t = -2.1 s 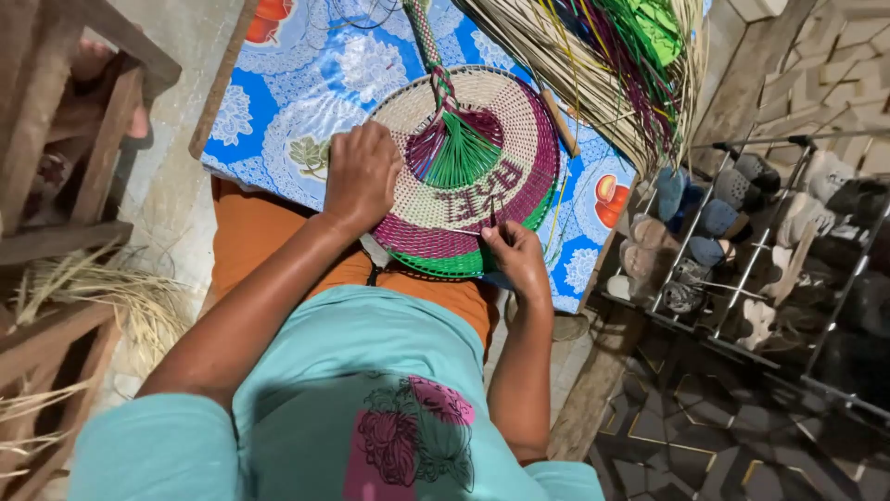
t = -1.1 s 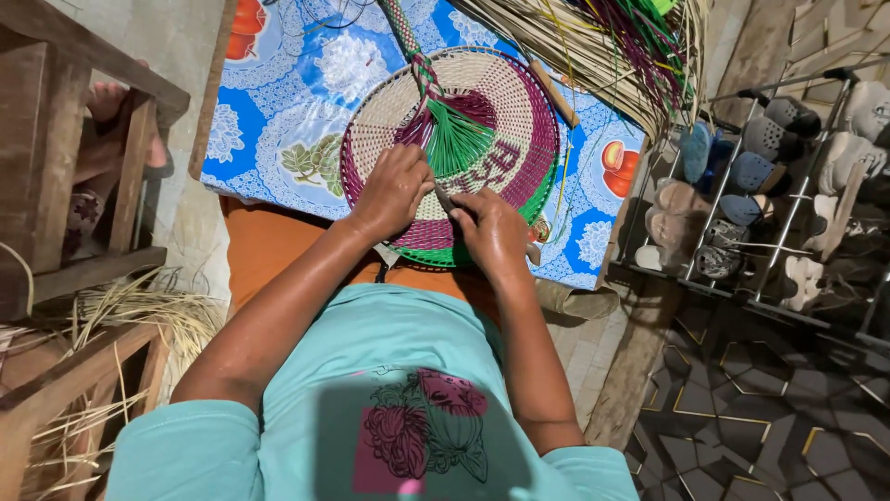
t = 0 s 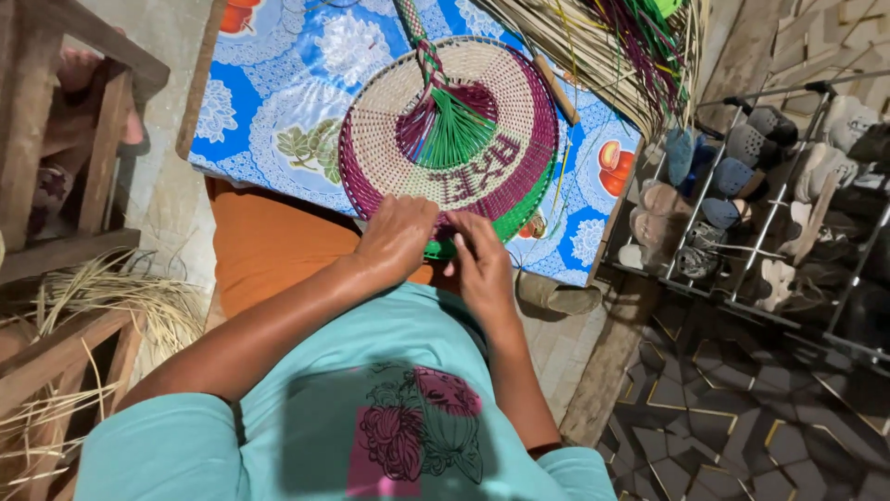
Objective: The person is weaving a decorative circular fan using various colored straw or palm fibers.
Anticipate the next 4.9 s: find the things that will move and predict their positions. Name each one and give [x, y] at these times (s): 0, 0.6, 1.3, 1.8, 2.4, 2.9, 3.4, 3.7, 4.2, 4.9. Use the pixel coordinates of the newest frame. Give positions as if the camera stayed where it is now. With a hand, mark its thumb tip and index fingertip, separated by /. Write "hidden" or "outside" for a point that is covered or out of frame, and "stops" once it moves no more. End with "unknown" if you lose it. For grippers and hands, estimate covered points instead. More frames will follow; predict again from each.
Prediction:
small dark-bladed knife: [448, 237] [523, 181] [486, 171] [517, 158] [512, 157] [514, 164] [465, 163] [468, 163] stops
long purple fiber strand: [442, 227] [475, 193] [489, 137] [475, 173] [473, 179] [469, 177] [442, 169] [414, 177] [412, 181] [438, 178]
left hand: [425, 232]/[426, 226] [412, 191]/[415, 191] [417, 189]/[426, 186] [415, 189]/[424, 186] [415, 189]/[420, 187] [413, 186]/[415, 180] [426, 186]/[417, 183] [371, 180]/[366, 176] [377, 184]/[374, 188] [415, 178]/[404, 172]
right hand: [455, 236]/[446, 216] [486, 188]/[507, 198] [474, 187]/[484, 192] [490, 176]/[505, 182] [479, 177]/[493, 182] [479, 183]/[500, 187] [459, 180]/[462, 169] [464, 180]/[470, 175] [458, 182]/[471, 175] [457, 182]/[472, 176]

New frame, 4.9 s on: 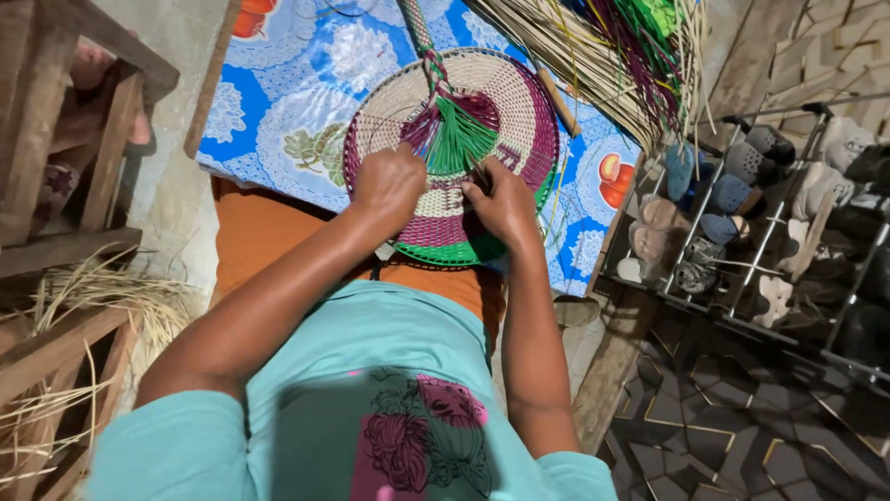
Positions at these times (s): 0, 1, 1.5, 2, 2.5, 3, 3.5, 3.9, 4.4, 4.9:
small dark-bladed knife: [477, 174] [480, 183] [468, 181] [477, 187] [476, 185] [476, 185] [472, 181] [507, 189] [484, 203] [447, 207]
long purple fiber strand: [442, 186] [449, 183] [413, 194] [400, 185] [190, 131] [198, 54] [166, 86] stops
left hand: [419, 186]/[409, 179] [428, 184]/[423, 189] [382, 203]/[360, 204] [353, 178]/[343, 180] [430, 185]/[423, 185] [421, 193]/[405, 184] [391, 183]/[382, 181] [385, 183]/[384, 182] [385, 185]/[386, 183] [396, 189]/[395, 184]
right hand: [461, 190]/[475, 185] [462, 189]/[468, 191] [447, 194]/[471, 194] [461, 190]/[468, 189] [464, 190]/[470, 185] [461, 191]/[467, 188] [464, 194]/[471, 189] [504, 191]/[498, 183] [497, 222]/[477, 192] [464, 217]/[446, 199]

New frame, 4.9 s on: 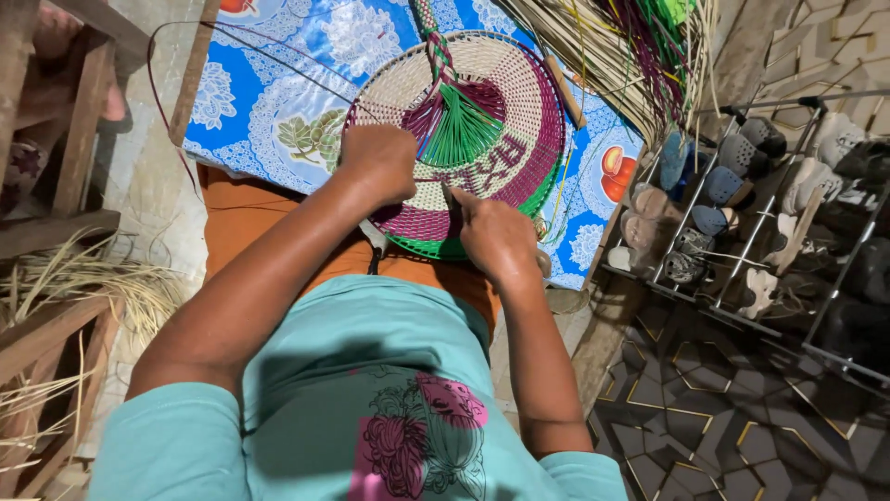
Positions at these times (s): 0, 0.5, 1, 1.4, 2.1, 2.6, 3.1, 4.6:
small dark-bladed knife: [452, 202] [449, 200] [451, 197] [484, 198] [496, 167] [520, 163] [512, 164] [474, 158]
long purple fiber strand: [150, 58] [150, 61] [434, 179] [172, 59] [252, 57] [259, 44] [262, 45] [418, 185]
left hand: [398, 181]/[397, 175] [421, 181]/[421, 181] [420, 166]/[423, 159] [445, 223]/[426, 244] [418, 191]/[431, 189] [416, 193]/[432, 188] [414, 191]/[424, 189] [389, 193]/[382, 191]
right hand: [470, 213]/[451, 193] [467, 212]/[450, 198] [464, 203]/[451, 200] [453, 208]/[473, 219] [487, 187]/[503, 197] [494, 185]/[510, 194] [489, 188]/[503, 197] [468, 189]/[481, 184]

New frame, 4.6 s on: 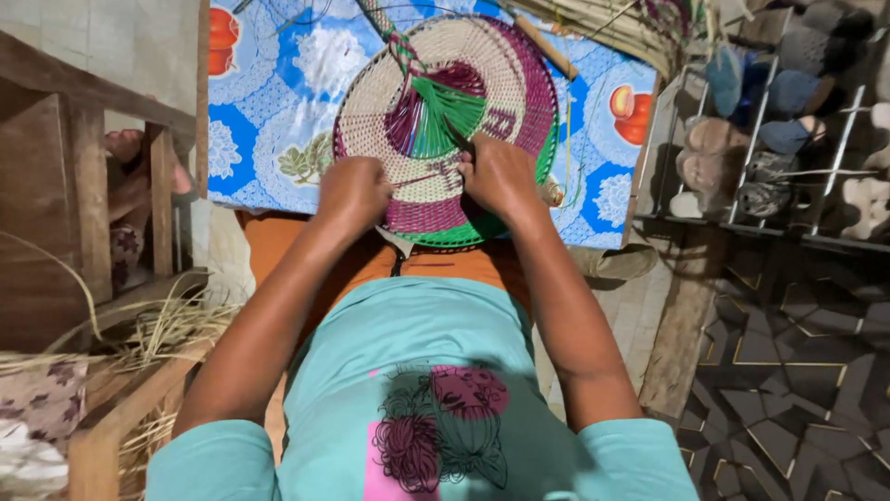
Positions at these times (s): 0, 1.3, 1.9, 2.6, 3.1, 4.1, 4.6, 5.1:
round woven straw fan: [446, 128] [442, 128] [443, 129] [441, 104] [441, 106] [441, 107] [436, 109] [440, 115]
small dark-bladed knife: [460, 139] [460, 145] [462, 143] [471, 112] [472, 114] [475, 116] [473, 114] [460, 131]
long purple fiber strand: [414, 180] [389, 183] [441, 169] [438, 147] [438, 147] [438, 145] [438, 143] [431, 153]
left hand: [388, 194]/[382, 194] [318, 211]/[317, 199] [430, 155]/[410, 155] [420, 133]/[405, 136] [421, 133]/[404, 137] [419, 132]/[405, 137] [422, 137]/[408, 138] [407, 166]/[398, 150]
right hand: [461, 171]/[475, 163] [456, 184]/[466, 163] [456, 177]/[466, 161] [462, 141]/[466, 136] [463, 142]/[466, 136] [462, 144]/[466, 135] [461, 144]/[466, 134] [453, 157]/[464, 147]

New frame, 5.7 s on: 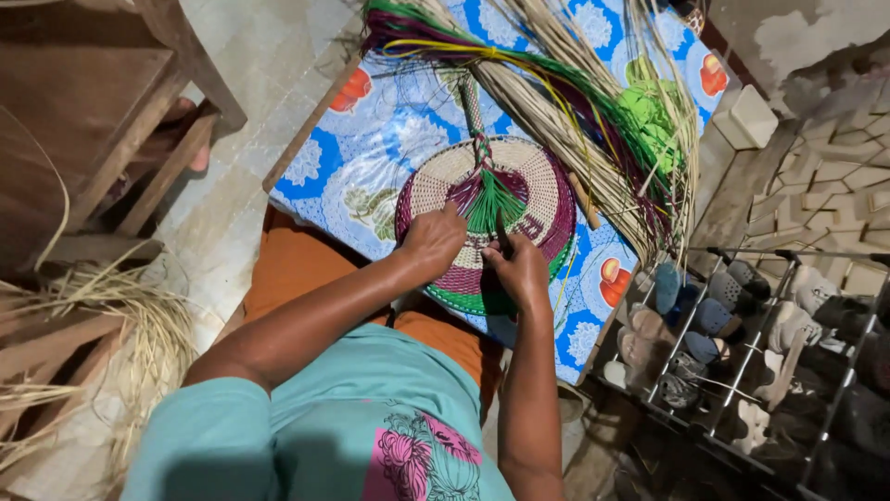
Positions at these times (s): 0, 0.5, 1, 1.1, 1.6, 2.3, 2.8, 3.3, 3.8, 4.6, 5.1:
small dark-bladed knife: [502, 235] [501, 236] [502, 237] [500, 237] [503, 236] [503, 240] [504, 237] [497, 236] [504, 234] [533, 239] [505, 261]
long purple fiber strand: [474, 246] [478, 247] [438, 246] [444, 250] [426, 141] [481, 242] [439, 241] [317, 126] [342, 101] [285, 105] [286, 104]
left hand: [448, 235]/[453, 236] [447, 240]/[451, 242] [373, 245]/[366, 241] [414, 262]/[392, 252] [455, 242]/[452, 243] [459, 242]/[459, 243] [379, 219]/[372, 220] [443, 248]/[436, 244] [458, 252]/[441, 244] [434, 240]/[428, 239] [430, 238]/[429, 239]
right hand: [483, 252]/[494, 248] [488, 250]/[498, 248] [492, 250]/[501, 256] [475, 254]/[497, 259] [493, 253]/[498, 255] [484, 258]/[498, 264] [494, 249]/[502, 254] [490, 250]/[493, 256] [497, 247]/[500, 253] [535, 255]/[523, 253] [516, 278]/[506, 252]

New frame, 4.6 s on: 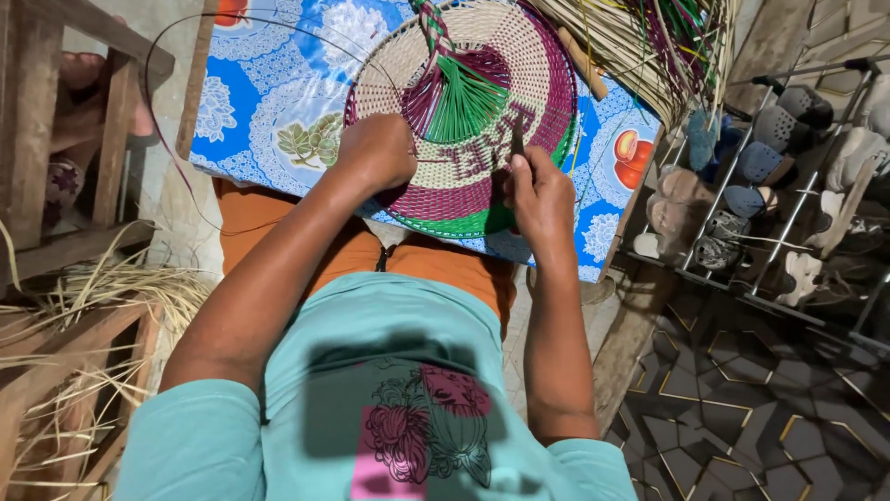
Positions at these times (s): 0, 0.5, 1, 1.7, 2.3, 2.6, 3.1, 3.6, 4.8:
small dark-bladed knife: [516, 142] [487, 177] [458, 183] [457, 177] [514, 156] [517, 135] [523, 130] [525, 130] [474, 138]
long purple fiber strand: [160, 39] [160, 38] [162, 37] [168, 31] [202, 54] [228, 59] [238, 56] [481, 161] [259, 20]
left hand: [406, 164]/[400, 163] [401, 163]/[401, 164] [413, 170]/[407, 163] [443, 167]/[439, 165] [438, 186]/[427, 188] [427, 173]/[439, 166] [427, 174]/[438, 171] [427, 176]/[437, 172] [431, 168]/[426, 168]
right hand: [520, 162]/[507, 162] [503, 195]/[487, 164] [480, 194]/[460, 175] [468, 185]/[459, 186] [483, 174]/[500, 179] [496, 161]/[518, 170] [505, 158]/[521, 164] [501, 160]/[520, 170] [468, 164]/[479, 157]

